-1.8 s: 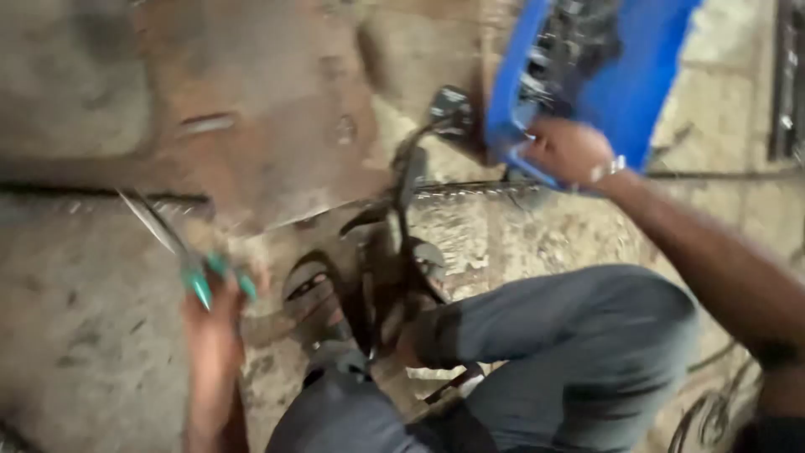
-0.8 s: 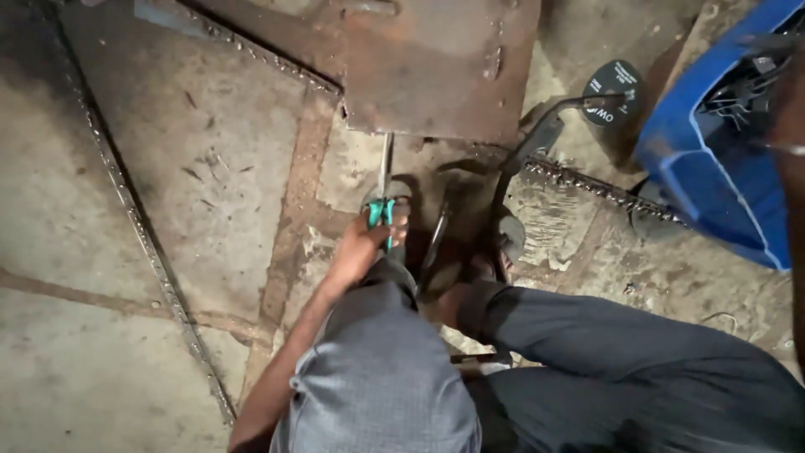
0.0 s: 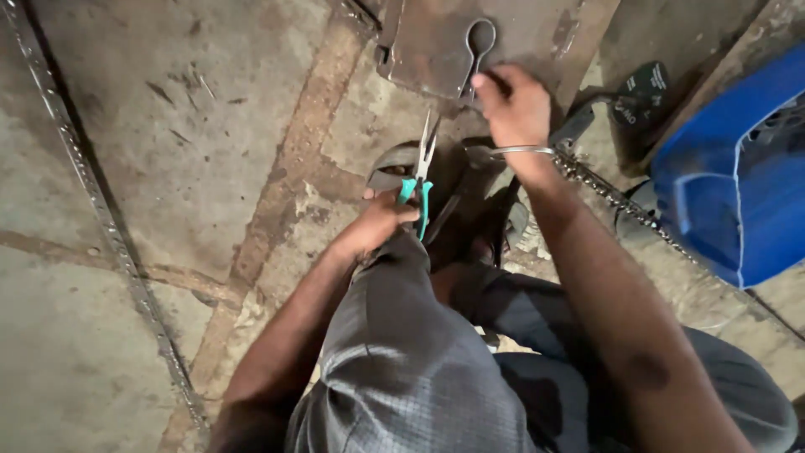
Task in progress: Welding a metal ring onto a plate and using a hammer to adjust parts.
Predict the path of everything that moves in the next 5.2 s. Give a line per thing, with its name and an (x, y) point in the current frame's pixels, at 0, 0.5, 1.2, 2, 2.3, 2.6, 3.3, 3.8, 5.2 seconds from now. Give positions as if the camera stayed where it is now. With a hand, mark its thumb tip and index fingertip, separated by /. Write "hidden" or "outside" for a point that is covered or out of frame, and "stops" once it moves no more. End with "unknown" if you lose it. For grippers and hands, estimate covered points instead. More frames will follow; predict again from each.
long-nose pliers with teal handles: (420, 174) (428, 166) (418, 168) (425, 163) (426, 165) (426, 161) (426, 157) (423, 151) (427, 144)
metal ring clamp with two legs: (477, 54) (469, 70) (466, 75) (462, 76) (466, 75) (469, 74) (472, 70) (471, 65) (481, 60)
left hand: (415, 214)/(420, 203) (422, 208)/(429, 194) (414, 207)/(425, 188) (411, 203)/(427, 193) (410, 202)/(424, 189) (412, 199)/(425, 192) (413, 199)/(425, 189) (407, 190)/(420, 178) (412, 184)/(434, 169)
right hand: (481, 72)/(492, 72) (447, 85)/(454, 98) (446, 91)/(452, 102) (444, 91)/(449, 100) (448, 89)/(453, 101) (449, 87)/(454, 98) (452, 85)/(463, 100) (451, 80)/(459, 91) (462, 72)/(469, 81)

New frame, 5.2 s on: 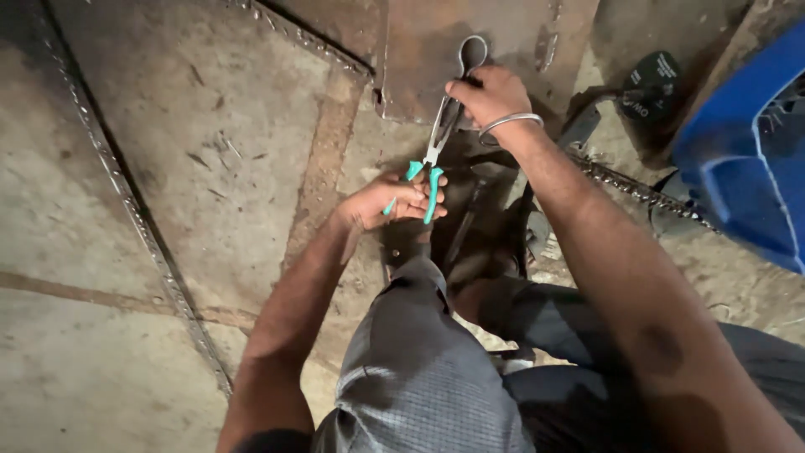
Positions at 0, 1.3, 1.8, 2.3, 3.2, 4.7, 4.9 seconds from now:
metal ring clamp with two legs: (467, 69) (449, 97) (452, 82) (453, 64) (443, 66) (436, 73) (436, 71)
hammer with metal handle: (472, 209) (472, 209) (472, 209) (482, 199) (521, 76) (464, 183) (464, 183)
left hand: (422, 198)/(442, 181) (446, 174)/(449, 182) (447, 175)/(450, 192) (443, 174)/(448, 191) (439, 181)/(442, 198) stops
right hand: (450, 84)/(459, 91) (457, 77)/(464, 101) (531, 75)/(535, 83) (461, 212)/(469, 215) (517, 119)/(528, 109) (511, 162)/(541, 152) (521, 140)/(548, 135)

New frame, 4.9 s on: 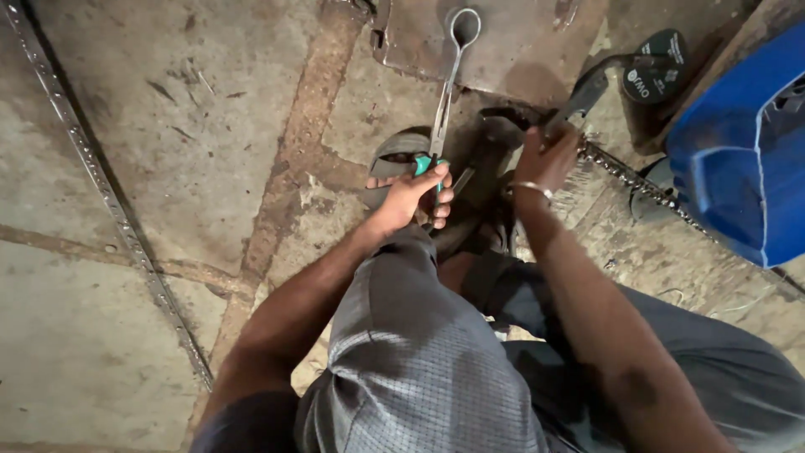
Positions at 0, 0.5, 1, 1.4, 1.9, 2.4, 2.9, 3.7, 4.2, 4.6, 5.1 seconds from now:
long-nose pliers with teal handles: (436, 147) (436, 150) (435, 148) (431, 145) (432, 149) (435, 150) (434, 157) (432, 163) stops
metal ring clamp with two legs: (460, 48) (461, 55) (463, 48) (454, 46) (457, 48) (454, 51) (456, 60) (459, 70) stops
hammer with metal handle: (472, 171) (500, 170) (481, 104) (487, 101) (539, 72) (507, 179) (436, 195) stops
black welding torch: (584, 98) (584, 98) (584, 98) (584, 98) (584, 98) (584, 98) (587, 102) (580, 163) (539, 154) stops
left hand: (441, 167)/(443, 186) (423, 153)/(441, 189) (438, 170)/(438, 191) (436, 165)/(437, 187) (437, 167)/(438, 188) (438, 170)/(439, 191) (436, 178)/(438, 198) (437, 181)/(437, 200) (437, 187)/(438, 204) stops
right hand: (529, 134)/(555, 132) (481, 186)/(482, 193) (500, 137)/(527, 134) (513, 119)/(545, 107) (576, 116)/(578, 109) (495, 211)/(498, 220) (562, 114)/(593, 117) (588, 196)/(592, 199) (552, 174)/(557, 199) stops

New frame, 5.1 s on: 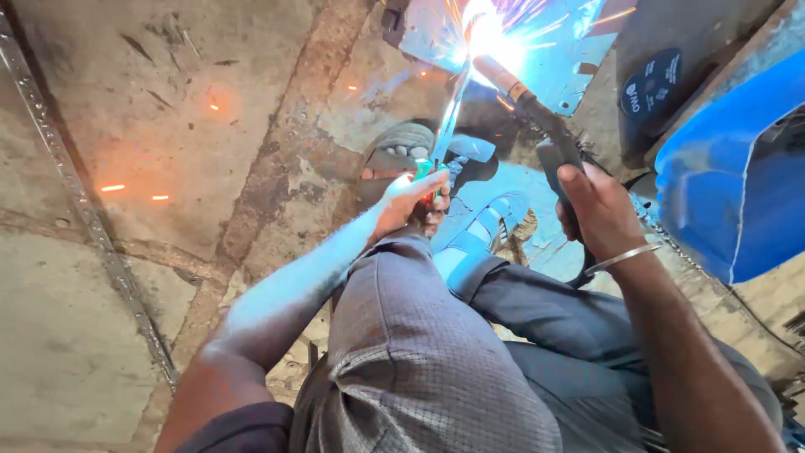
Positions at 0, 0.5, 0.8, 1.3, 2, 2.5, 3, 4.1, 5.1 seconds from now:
long-nose pliers with teal handles: (438, 152) (438, 151) (437, 151) (436, 150) (435, 152) (429, 144) (423, 135) (439, 129) (443, 121)
metal ring clamp with two legs: (475, 48) (476, 48) (476, 49) (474, 50) (470, 52) (464, 44) (462, 26) (504, 29) (506, 26)
black welding torch: (557, 148) (558, 149) (558, 149) (566, 141) (566, 144) (614, 127) (579, 108) stops
left hand: (445, 175)/(442, 190) (445, 173)/(444, 191) (444, 174)/(442, 190) (440, 170)/(439, 190) (438, 173)/(437, 193) (430, 158)/(434, 181) (428, 150)/(424, 169) (419, 154)/(430, 166) (416, 141)/(438, 153)
right hand: (566, 168)/(561, 195) (568, 168)/(559, 192) (566, 166)/(561, 193) (576, 160)/(567, 180) (575, 161)/(565, 183) (593, 126)/(607, 131) (454, 141)/(453, 150) (450, 123)/(426, 127) (450, 114)/(427, 120)

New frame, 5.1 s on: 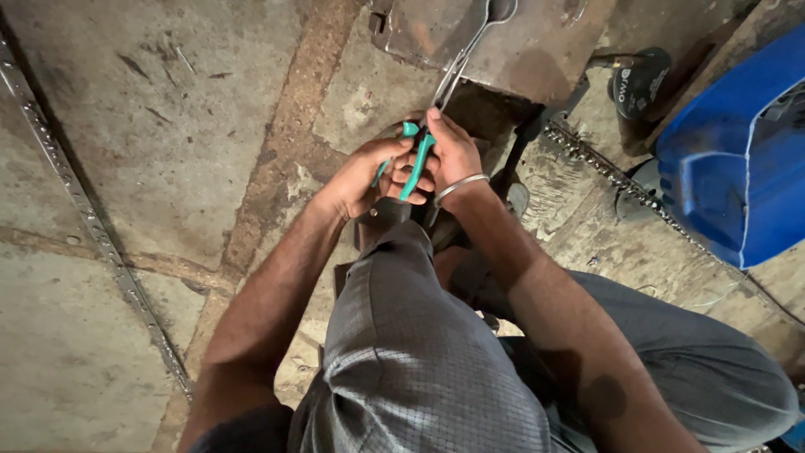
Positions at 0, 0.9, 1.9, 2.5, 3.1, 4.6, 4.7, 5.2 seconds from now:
long-nose pliers with teal handles: (431, 120) (430, 118) (435, 139) (431, 142) stops
metal ring clamp with two legs: (488, 23) (485, 27) (478, 43) (469, 48) stops
black welding torch: (570, 98) (570, 98) (573, 96) (630, 139) (558, 145) stops
left hand: (406, 140)/(429, 151) (414, 140)/(429, 148) (432, 163)/(438, 178) (426, 167)/(435, 181) (429, 172)/(437, 187) stops
right hand: (438, 112)/(417, 119) (440, 106)/(418, 114) (545, 102)/(575, 104) (615, 172)/(614, 166) (572, 161)/(564, 187) stops

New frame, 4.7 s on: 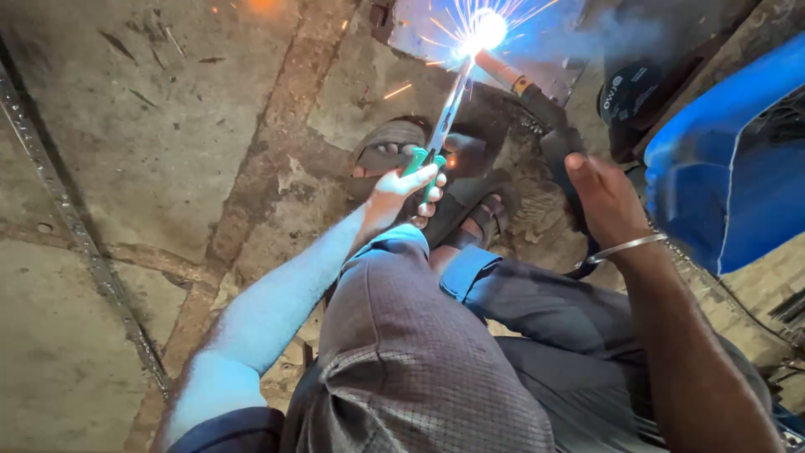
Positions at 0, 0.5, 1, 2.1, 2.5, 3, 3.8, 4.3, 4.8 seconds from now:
long-nose pliers with teal handles: (435, 143) (436, 143) (434, 145) (434, 144) (431, 139) (431, 132) (439, 142) (429, 132) (436, 124)
metal ring clamp with two legs: (479, 47) (478, 47) (479, 48) (477, 50) (472, 41) (479, 39) (492, 55) (496, 50) (508, 53)
black welding torch: (561, 142) (559, 143) (571, 139) (564, 140) (620, 131) (567, 109) stops
left hand: (433, 168)/(438, 181) (433, 169)/(439, 182) (431, 169)/(436, 184) (430, 170)/(436, 183) (428, 166)/(436, 177) (423, 161)/(431, 171) (425, 165)/(434, 181) (433, 162)/(425, 162) (430, 154)/(417, 133)
right hand: (576, 159)/(569, 189) (574, 158)/(566, 189) (586, 153)/(569, 180) (579, 155)/(569, 183) (633, 113)/(616, 126) (499, 168)/(522, 149) (585, 303)/(590, 249) (592, 317)/(596, 259) (613, 347)/(622, 279)

